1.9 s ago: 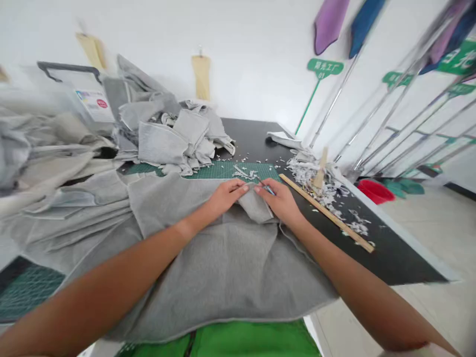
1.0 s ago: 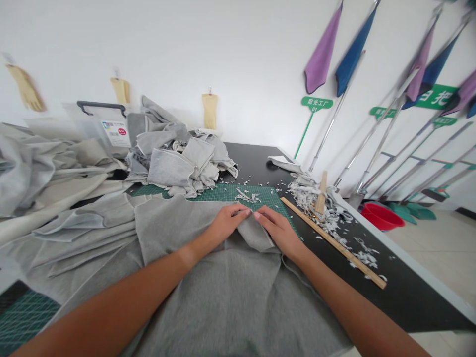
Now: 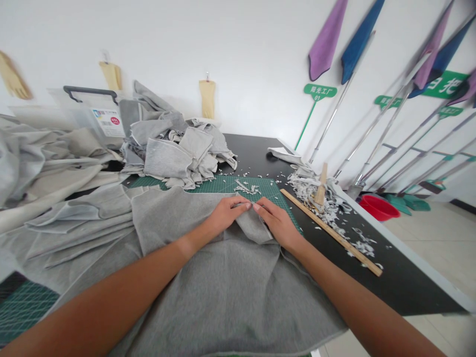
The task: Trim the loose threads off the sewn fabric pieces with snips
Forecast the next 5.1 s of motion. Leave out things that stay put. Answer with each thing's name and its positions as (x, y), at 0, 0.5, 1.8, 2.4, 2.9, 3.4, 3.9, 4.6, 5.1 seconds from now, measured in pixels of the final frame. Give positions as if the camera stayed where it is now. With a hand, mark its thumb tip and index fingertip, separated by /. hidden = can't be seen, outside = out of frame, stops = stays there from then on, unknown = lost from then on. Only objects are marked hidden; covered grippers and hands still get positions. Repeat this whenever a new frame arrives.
blue-handled thread snips: hidden (258, 202) hidden (369, 102) (375, 76) (383, 39) (267, 180) (255, 198) (257, 196)
left hand: (251, 205)/(254, 208) (251, 204)/(254, 209) (203, 97)/(211, 104) outside unknown
right hand: (258, 205)/(257, 213) (262, 201)/(267, 215) (278, 252)/(272, 239) (340, 107)/(340, 117) unknown

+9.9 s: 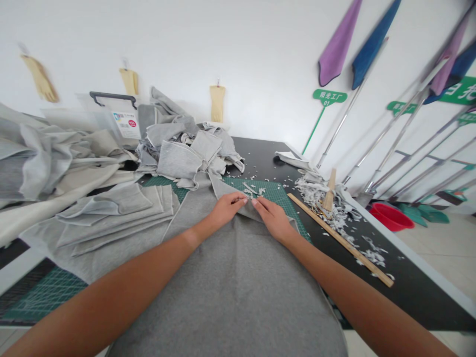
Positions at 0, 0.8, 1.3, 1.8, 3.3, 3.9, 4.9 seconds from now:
blue-handled thread snips: hidden hidden hidden hidden hidden (260, 205) (284, 235)
left hand: (247, 199)/(249, 204) (247, 200)/(250, 203) (247, 200)/(249, 204) (248, 201)/(249, 205) (249, 201)/(249, 207) (248, 199)/(249, 203) (198, 40)/(205, 44)
right hand: (256, 201)/(261, 213) (256, 202)/(262, 212) (256, 203)/(259, 212) (255, 203)/(259, 212) (257, 203)/(259, 213) (252, 206)/(257, 212) (273, 254)/(274, 249)

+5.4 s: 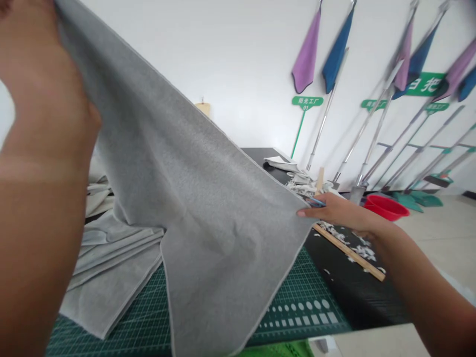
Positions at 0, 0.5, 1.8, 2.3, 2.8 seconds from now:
blue-handled thread snips: (315, 202) (387, 126) outside outside hidden
right hand: (300, 213)/(304, 218) (355, 142)/(365, 150) outside (350, 29)/(383, 94) unknown

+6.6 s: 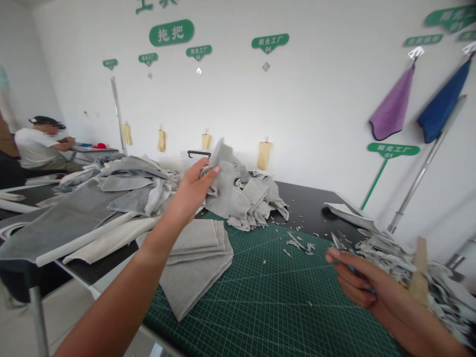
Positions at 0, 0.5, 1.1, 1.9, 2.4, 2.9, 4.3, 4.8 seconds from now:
blue-handled thread snips: (345, 255) (332, 252) (319, 250) (324, 256) (327, 258) (369, 251) (368, 311) (367, 307)
small grey fabric piece: (222, 178) (291, 286) (290, 293) (297, 292) (290, 289) (309, 269) (309, 295) (309, 297)
left hand: (217, 171)/(220, 172) (301, 265)/(302, 260) (293, 254)/(294, 254) (297, 255)/(303, 259) (289, 258)/(296, 264) (266, 235)/(271, 238) (276, 281)/(269, 279) (270, 278)/(268, 280)

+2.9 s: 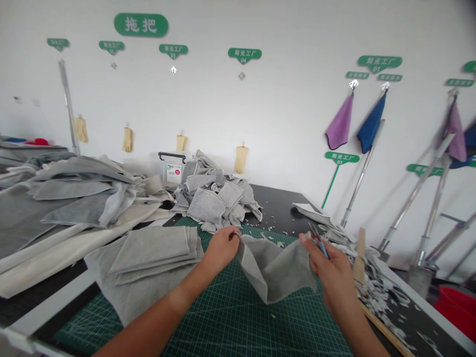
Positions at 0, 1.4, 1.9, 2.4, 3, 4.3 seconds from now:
blue-handled thread snips: (319, 243) (322, 295) (322, 292) (341, 315) (273, 259) (256, 253)
small grey fabric piece: (275, 266) (277, 289) (277, 291) (272, 318) (271, 309) (264, 309)
left hand: (237, 237)/(242, 240) (247, 282)/(240, 281) (241, 280)/(239, 282) (232, 303)/(211, 312) (239, 255)/(233, 261) (242, 249)/(246, 249)
right hand: (303, 238)/(309, 253) (314, 297)/(323, 305) (316, 297)/(321, 302) (329, 317)/(345, 336) (268, 260)/(269, 268) (249, 251)/(249, 257)

